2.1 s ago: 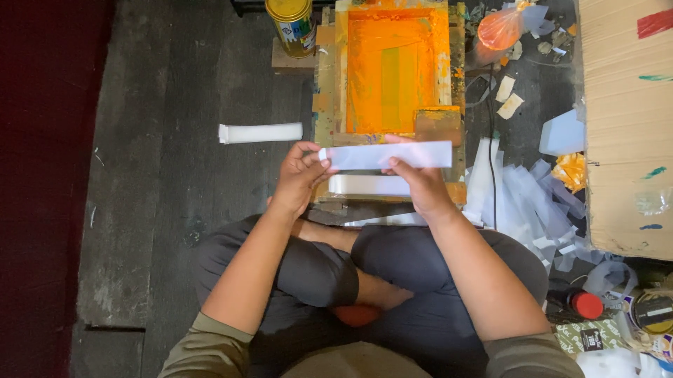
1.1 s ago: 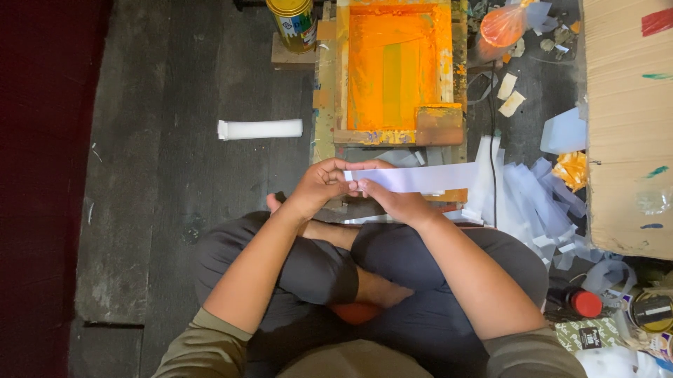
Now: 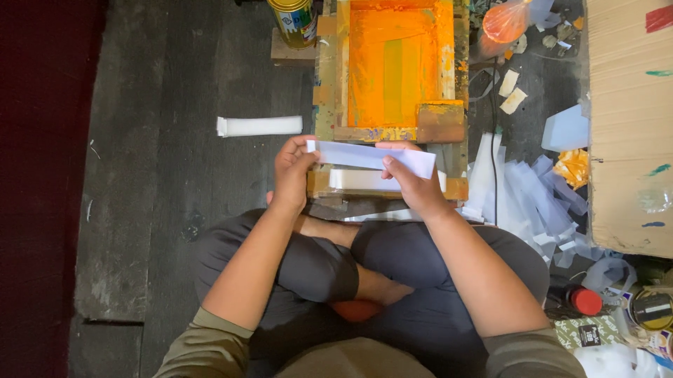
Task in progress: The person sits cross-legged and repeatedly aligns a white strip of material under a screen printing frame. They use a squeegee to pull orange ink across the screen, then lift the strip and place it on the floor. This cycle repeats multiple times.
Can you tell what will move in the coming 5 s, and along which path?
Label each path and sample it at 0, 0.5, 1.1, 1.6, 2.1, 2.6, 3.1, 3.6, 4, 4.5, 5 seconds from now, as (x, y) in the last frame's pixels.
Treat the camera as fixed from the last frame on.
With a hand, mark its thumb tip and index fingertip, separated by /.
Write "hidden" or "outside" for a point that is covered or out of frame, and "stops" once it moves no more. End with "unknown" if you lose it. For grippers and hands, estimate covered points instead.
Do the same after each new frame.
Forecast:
translucent white strip: (371, 156) (340, 146) (331, 144) (309, 181) (332, 179) (315, 148) (234, 123) (252, 124) (245, 123) (260, 128) (260, 128)
left hand: (317, 154)/(316, 139) (285, 145)/(279, 133) (325, 156)/(338, 155) (365, 185)/(363, 183) (330, 174)/(326, 180) (267, 126)/(265, 129) (207, 131)/(198, 127) (231, 133)/(229, 120) (226, 125)/(212, 112) (227, 105)/(206, 79) (348, 202)/(343, 163)
right hand: (386, 160)/(379, 147) (392, 153)/(384, 143) (389, 155)/(380, 141) (358, 188)/(346, 164) (375, 183)/(371, 159) (373, 171)/(375, 152) (278, 120)/(274, 112) (280, 123)/(286, 125) (269, 122)/(276, 115) (335, 162)/(334, 137) (429, 189)/(441, 149)

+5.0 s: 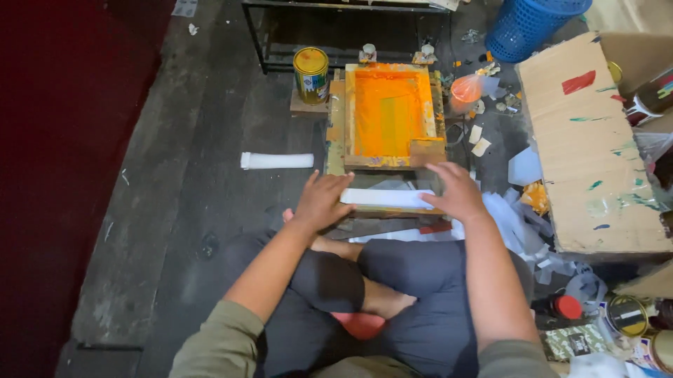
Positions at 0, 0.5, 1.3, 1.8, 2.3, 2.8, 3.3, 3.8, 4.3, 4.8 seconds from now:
translucent white strip: (387, 197) (387, 197) (387, 197) (387, 196) (388, 195) (388, 194) (389, 193) (390, 187) (387, 174) (393, 170)
left hand: (356, 208)/(354, 175) (357, 209)/(355, 172) (360, 205)/(359, 186) (360, 205)/(359, 187) (361, 206)/(360, 185) (362, 203)/(361, 185) (363, 202)/(361, 184) (364, 196)/(360, 177) (350, 181)/(345, 165) (338, 176)/(333, 161)
right hand: (421, 198)/(428, 166) (405, 214)/(402, 190) (415, 209)/(411, 192) (415, 207)/(413, 191) (419, 203)/(415, 186) (420, 202)/(416, 187) (421, 201)/(418, 188) (421, 194)/(419, 178) (418, 185)/(417, 164) (423, 173)/(442, 144)

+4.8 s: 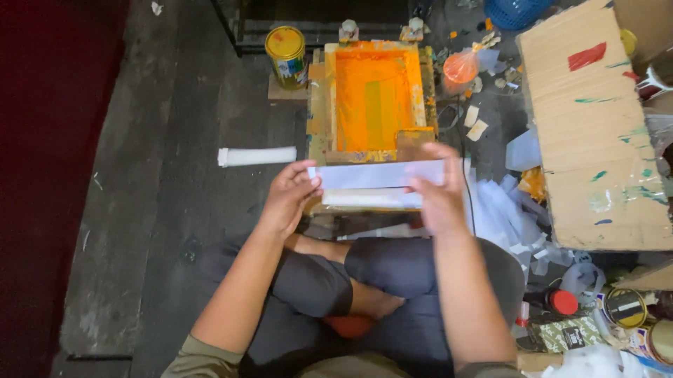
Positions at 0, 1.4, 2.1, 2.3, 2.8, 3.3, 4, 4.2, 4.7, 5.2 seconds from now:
translucent white strip: (376, 174) (386, 190) (341, 167) (341, 167) (339, 165) (313, 185) (313, 192) (316, 189) (319, 185) (338, 171)
left hand: (317, 181)/(312, 164) (340, 191)/(335, 182) (292, 162)/(288, 159) (291, 163)/(288, 158) (291, 161)/(291, 156) (345, 189)/(344, 177) (342, 195)/(342, 190) (337, 192)/(336, 189) (330, 187)/(331, 180) (303, 173)/(301, 190)
right hand: (409, 179)/(430, 145) (362, 184)/(356, 175) (392, 170)/(389, 161) (390, 169)/(389, 161) (391, 171)/(389, 160) (354, 192)/(351, 173) (351, 198)/(348, 176) (356, 193)/(356, 168) (370, 185)/(370, 177) (390, 177)/(391, 170)

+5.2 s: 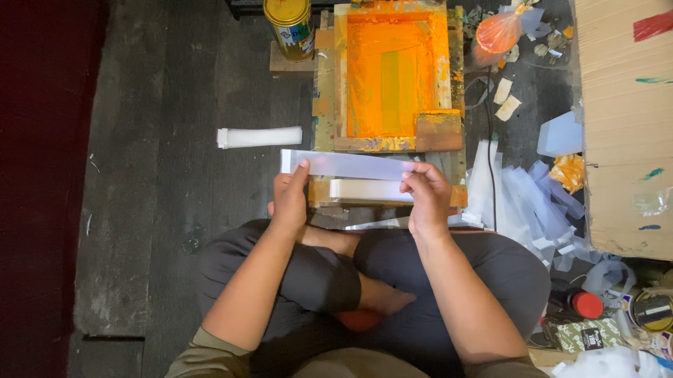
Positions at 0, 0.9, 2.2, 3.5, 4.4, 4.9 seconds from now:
translucent white strip: (347, 165) (360, 163) (394, 175) (406, 195) (357, 184) (345, 173)
left hand: (308, 165)/(306, 182) (301, 160)/(303, 161) (316, 178)/(330, 163) (348, 209)/(363, 195) (289, 158)/(300, 173) (272, 162)/(279, 150)
right hand: (405, 174)/(408, 166) (418, 172)/(417, 164) (408, 185)/(404, 150) (373, 196)/(367, 185) (387, 185)/(377, 172) (399, 183)/(384, 164)

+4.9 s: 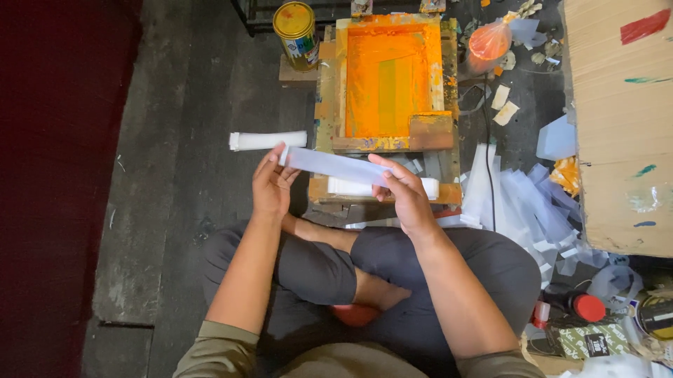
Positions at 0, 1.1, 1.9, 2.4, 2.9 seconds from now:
translucent white strip: (339, 166) (316, 182) (323, 176) (339, 170) (345, 167)
left hand: (273, 156)/(281, 147) (331, 185)/(335, 172) (317, 170)/(312, 169) (301, 161)/(302, 165) (301, 161)/(302, 163)
right hand: (386, 173)/(373, 157) (360, 188)/(350, 173) (369, 186)/(359, 170) (386, 178)/(378, 164) (393, 172)/(388, 159)

